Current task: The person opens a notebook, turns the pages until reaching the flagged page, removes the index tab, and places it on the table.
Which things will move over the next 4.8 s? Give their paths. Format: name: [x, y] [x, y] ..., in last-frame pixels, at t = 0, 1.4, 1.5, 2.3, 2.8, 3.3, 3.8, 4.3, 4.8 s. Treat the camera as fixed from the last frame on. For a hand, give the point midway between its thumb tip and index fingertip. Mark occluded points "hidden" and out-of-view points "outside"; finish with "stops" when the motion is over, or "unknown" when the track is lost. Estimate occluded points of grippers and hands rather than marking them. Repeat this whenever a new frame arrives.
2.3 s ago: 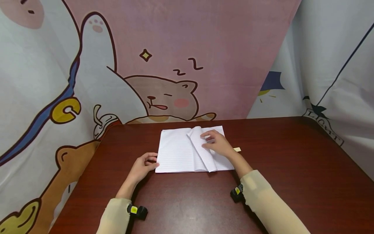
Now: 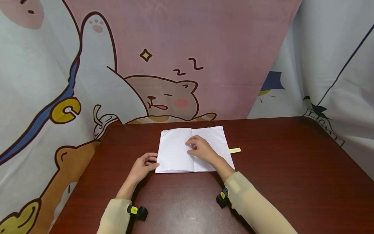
right hand: [191, 148] [192, 147] [193, 146] [201, 142] [208, 138] [218, 134] [225, 134] stops

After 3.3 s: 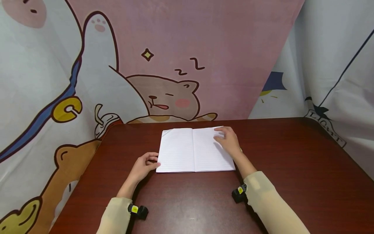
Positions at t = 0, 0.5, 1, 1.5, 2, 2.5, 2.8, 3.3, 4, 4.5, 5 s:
right hand: [219, 134] [226, 134] [227, 135] [226, 132] [222, 131] [218, 133] [217, 136] [213, 139] [207, 141] [203, 143] unknown

